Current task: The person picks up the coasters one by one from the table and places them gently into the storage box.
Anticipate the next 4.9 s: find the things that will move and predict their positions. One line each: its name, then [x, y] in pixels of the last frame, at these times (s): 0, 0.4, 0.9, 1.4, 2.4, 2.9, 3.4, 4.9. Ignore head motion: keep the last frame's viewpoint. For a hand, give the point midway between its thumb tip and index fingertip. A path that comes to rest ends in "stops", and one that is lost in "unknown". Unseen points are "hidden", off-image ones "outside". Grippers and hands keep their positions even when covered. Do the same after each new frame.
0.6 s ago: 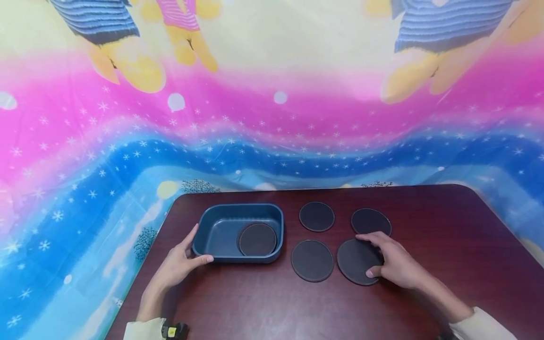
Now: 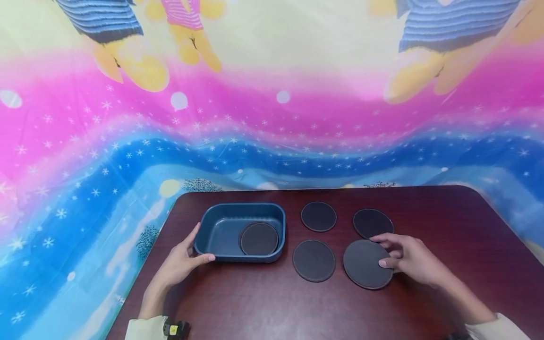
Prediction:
round dark brown coaster: [368, 263] [368, 251] [367, 236] [364, 231] [350, 230] [347, 232] [339, 231] [313, 225]
right hand: [377, 253] [382, 241] [383, 229] [380, 225] [367, 223] [364, 224] [355, 223] [328, 218]

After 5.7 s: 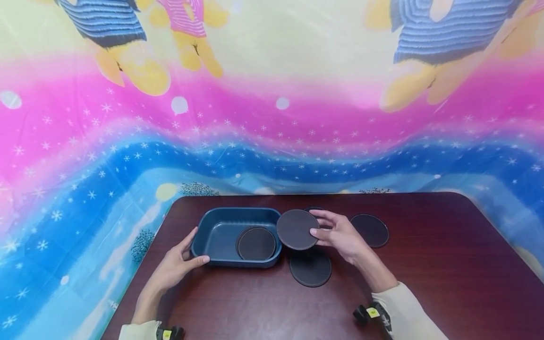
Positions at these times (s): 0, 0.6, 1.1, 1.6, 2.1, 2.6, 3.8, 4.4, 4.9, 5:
round dark brown coaster: [298, 230] [289, 228] [282, 229] [274, 229] [266, 231] [262, 233] [254, 236] [256, 240] stops
right hand: [313, 221] [304, 221] [296, 220] [289, 221] [279, 222] [274, 222] [265, 225] [262, 225] [284, 218] [292, 218]

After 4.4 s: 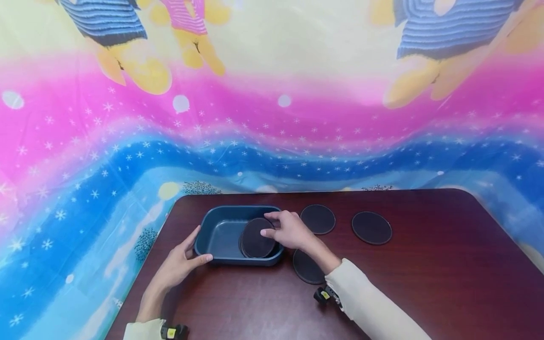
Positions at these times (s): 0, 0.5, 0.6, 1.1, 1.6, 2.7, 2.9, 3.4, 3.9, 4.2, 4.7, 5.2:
right hand: [265, 223] [286, 216] [295, 216] [346, 212] [374, 216] [379, 219] [382, 219] [388, 223] [388, 224] [388, 223] [385, 220] [379, 218]

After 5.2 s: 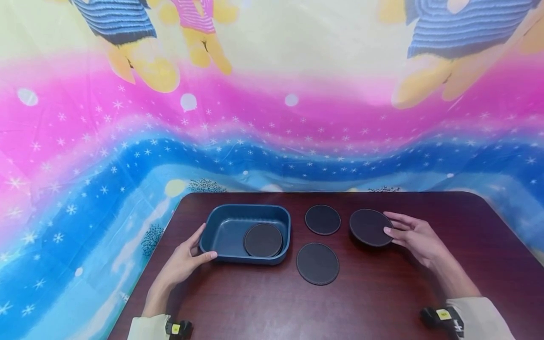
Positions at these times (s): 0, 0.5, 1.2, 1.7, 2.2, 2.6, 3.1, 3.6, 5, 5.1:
round dark brown coaster: [371, 228] [366, 226] [360, 226] [350, 228] [337, 226] [327, 225] [313, 226] [299, 226] [272, 229] [271, 229]
right hand: [385, 220] [380, 220] [374, 219] [364, 220] [353, 218] [342, 218] [328, 218] [314, 218] [285, 219] [283, 219]

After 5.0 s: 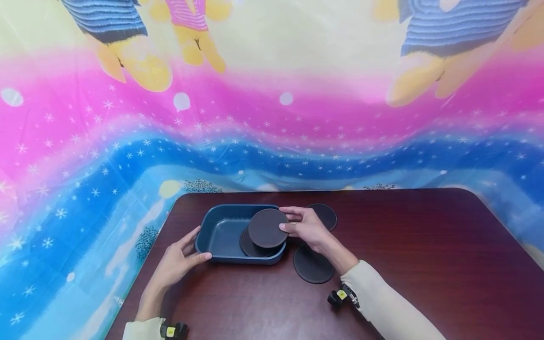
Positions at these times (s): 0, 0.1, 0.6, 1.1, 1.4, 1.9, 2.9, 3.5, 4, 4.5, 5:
round dark brown coaster: [269, 229] [268, 228] [263, 230] [259, 233] [258, 233] [261, 238] stops
round dark brown coaster: [314, 263] [314, 263] [314, 263] [314, 263] [314, 263] [314, 263] [314, 263] [314, 263] [314, 263] [315, 264] [324, 254]
right hand: [281, 218] [280, 218] [274, 219] [269, 221] [267, 222] [269, 216] [325, 236] [322, 252] [321, 260] [323, 253] [334, 242]

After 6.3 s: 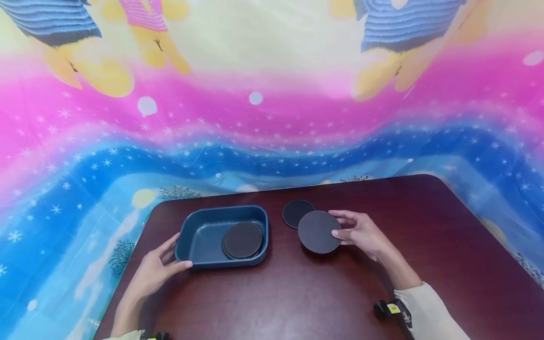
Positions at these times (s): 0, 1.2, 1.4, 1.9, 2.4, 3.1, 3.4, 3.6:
round dark brown coaster: [320, 232] [296, 217] [291, 218] [281, 218] [275, 220] [261, 223] [256, 224] [253, 226]
right hand: [333, 222] [309, 208] [304, 208] [294, 209] [288, 210] [275, 213] [271, 214] [269, 215]

